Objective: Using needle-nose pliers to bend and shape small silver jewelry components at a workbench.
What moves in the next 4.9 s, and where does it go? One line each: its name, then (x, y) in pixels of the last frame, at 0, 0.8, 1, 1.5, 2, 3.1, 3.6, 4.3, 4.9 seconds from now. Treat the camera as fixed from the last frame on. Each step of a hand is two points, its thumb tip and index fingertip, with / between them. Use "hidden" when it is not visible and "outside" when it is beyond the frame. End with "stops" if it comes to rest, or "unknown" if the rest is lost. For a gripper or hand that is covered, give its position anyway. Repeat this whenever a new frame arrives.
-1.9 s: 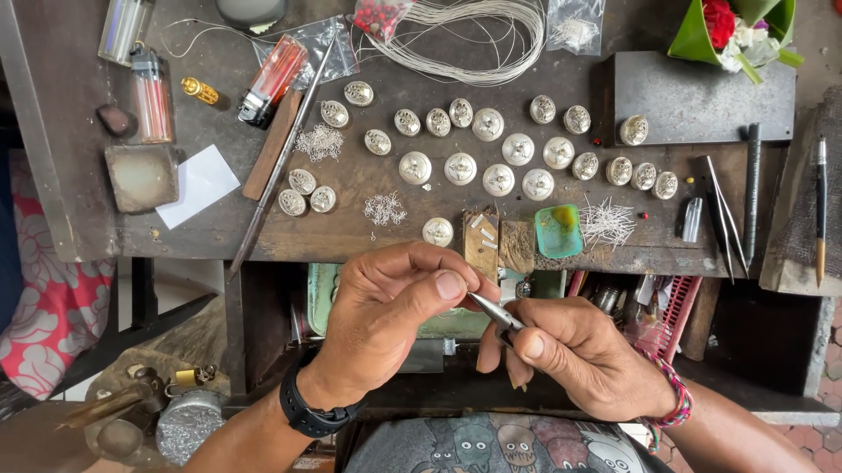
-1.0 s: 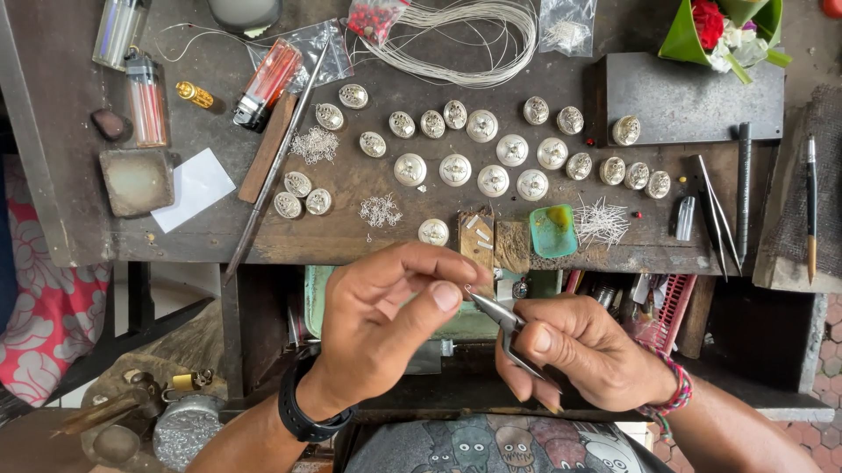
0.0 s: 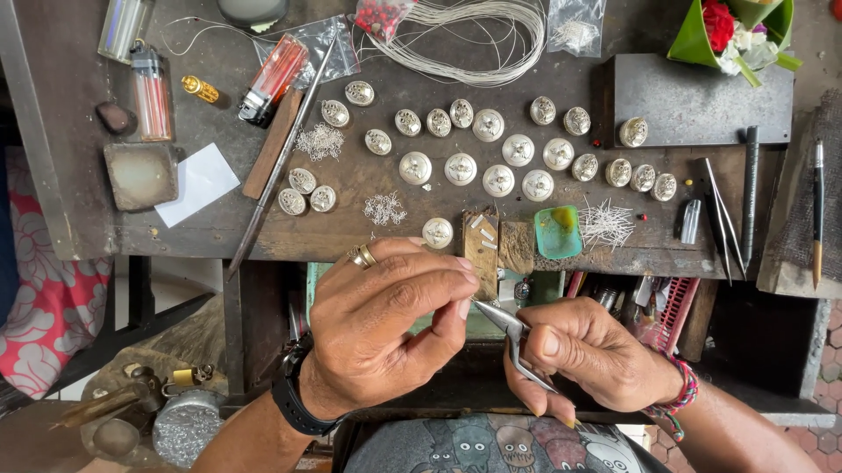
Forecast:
steel needle-nose pliers: (512, 326) (497, 330) (496, 330) (492, 331) (493, 325) (486, 323) (485, 321) (485, 322) (488, 312)
tiny silver wire loop: (472, 301) (467, 299) (467, 299) (466, 301) (462, 291) (455, 294) (456, 292) stops
left hand: (465, 285)/(471, 283) (453, 292)/(460, 286) (456, 293)/(459, 285) (454, 297)/(458, 285) (441, 287)/(465, 292) (446, 281)/(457, 298) (446, 280)/(457, 292) (441, 279)/(454, 289) (439, 279)/(449, 287)
right hand: (534, 340)/(554, 384) (515, 355)/(497, 382) (509, 355)/(496, 383) (503, 358)/(491, 384) (511, 348)/(492, 385) (502, 342)/(501, 383) (505, 340)/(510, 377) (505, 343)/(478, 375) (492, 338)/(501, 331)

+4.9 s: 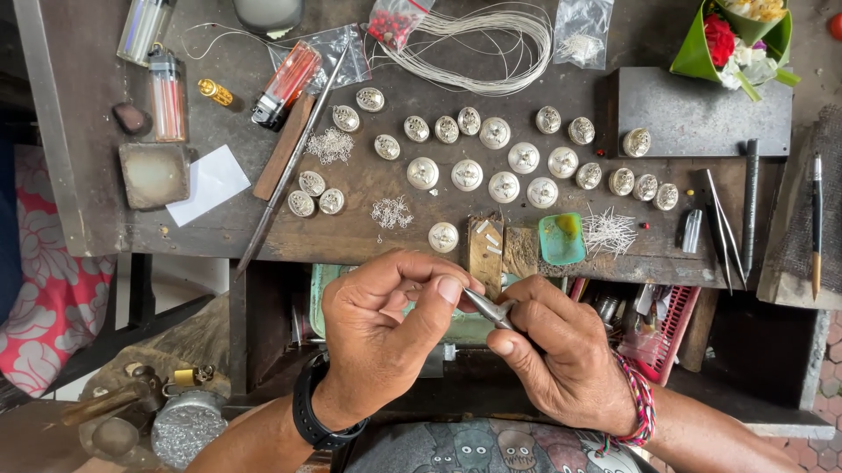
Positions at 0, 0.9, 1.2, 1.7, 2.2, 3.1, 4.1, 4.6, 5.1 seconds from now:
steel needle-nose pliers: (497, 315) (499, 316) (501, 316) (523, 316) (536, 335) (584, 294) (575, 284) (572, 288) (611, 341)
tiny silver wire loop: (464, 289) (465, 290) (467, 288) (399, 222) hidden hidden hidden hidden hidden
short silver wire pin: hidden hidden hidden hidden hidden (431, 245) (412, 238) (454, 259) (505, 284)
left hand: (453, 281)/(461, 289) (454, 276)/(466, 286) (452, 276)/(468, 288) (392, 225)/(391, 228) (386, 213)/(387, 210) (416, 266)/(423, 257) (397, 256)/(399, 242) (397, 256)/(402, 251) (491, 317)/(490, 310)
right hand: (502, 341)/(509, 334) (504, 340)/(513, 337) (507, 338)/(514, 339) (535, 344)/(546, 347) (547, 364)/(558, 362) (589, 317)/(601, 330) (566, 299)/(575, 321) (568, 303)/(581, 327) (549, 347)/(594, 358)

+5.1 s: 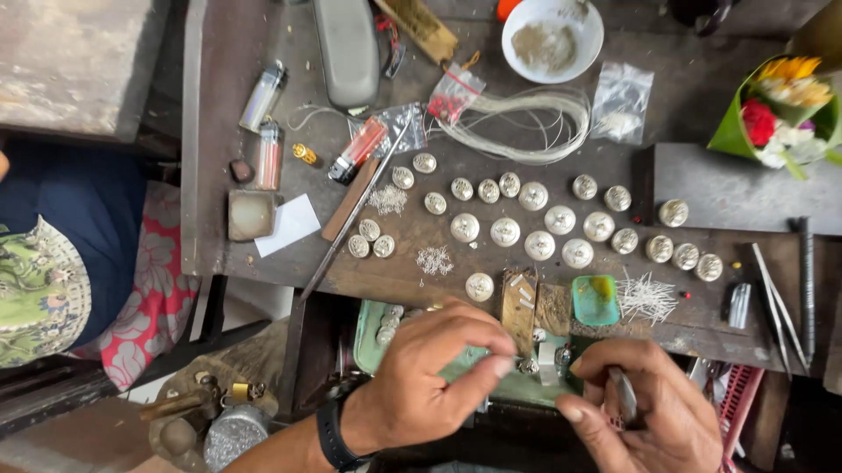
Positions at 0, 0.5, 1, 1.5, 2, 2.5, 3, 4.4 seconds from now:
steel needle-nose pliers: (625, 397) (630, 432) (620, 440) (634, 339) (542, 369) (543, 374) stops
short silver wire pin: (529, 332) (584, 367) (584, 377) (553, 345) (510, 333) (510, 339) (510, 345) (512, 352)
left hand: (510, 359)/(510, 353) (577, 369)/(579, 364) (580, 382)/(586, 376) (536, 341)/(543, 336) (498, 330)/(508, 327) (499, 337)/(506, 332) (497, 343)/(503, 338) (500, 349)/(506, 343)
right hand: (564, 394)/(609, 413) (591, 381)/(637, 423) (600, 390)/(637, 418) (637, 382)/(610, 370) (566, 380)/(570, 416) (569, 386)/(573, 422) (545, 395)/(559, 385) (563, 398)/(571, 428)

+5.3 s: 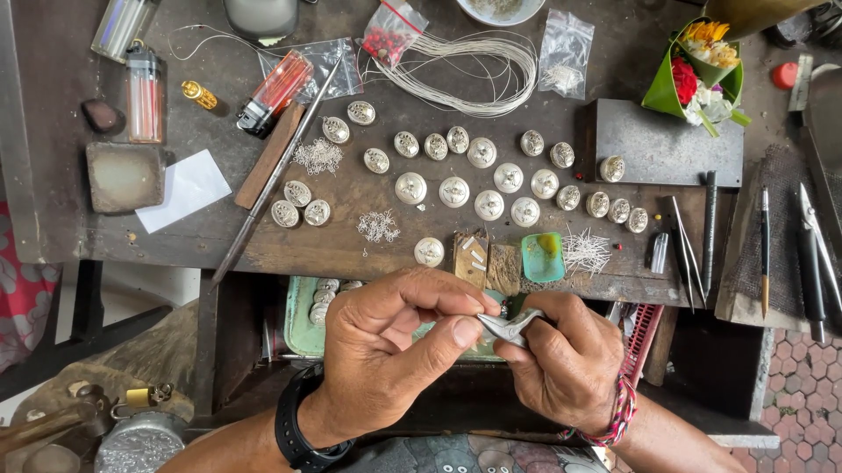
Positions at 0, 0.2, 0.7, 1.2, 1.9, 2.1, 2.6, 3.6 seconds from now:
steel needle-nose pliers: (509, 330) (508, 332) (517, 343) (512, 327) (513, 334) (520, 335) (538, 335) (526, 335)
left hand: (472, 324)/(472, 315) (471, 322)/(477, 315) (478, 325)/(486, 318) (480, 317)/(491, 305) (481, 319)/(491, 313) (482, 313)/(492, 311) (491, 313)/(509, 310) (488, 313)/(499, 304)
right hand: (508, 348)/(529, 333) (514, 357)/(522, 339) (541, 367)/(531, 400) (515, 349)/(534, 338) (523, 359)/(529, 347) (550, 362)/(513, 357) (574, 360)/(583, 363) (544, 360)/(545, 361)

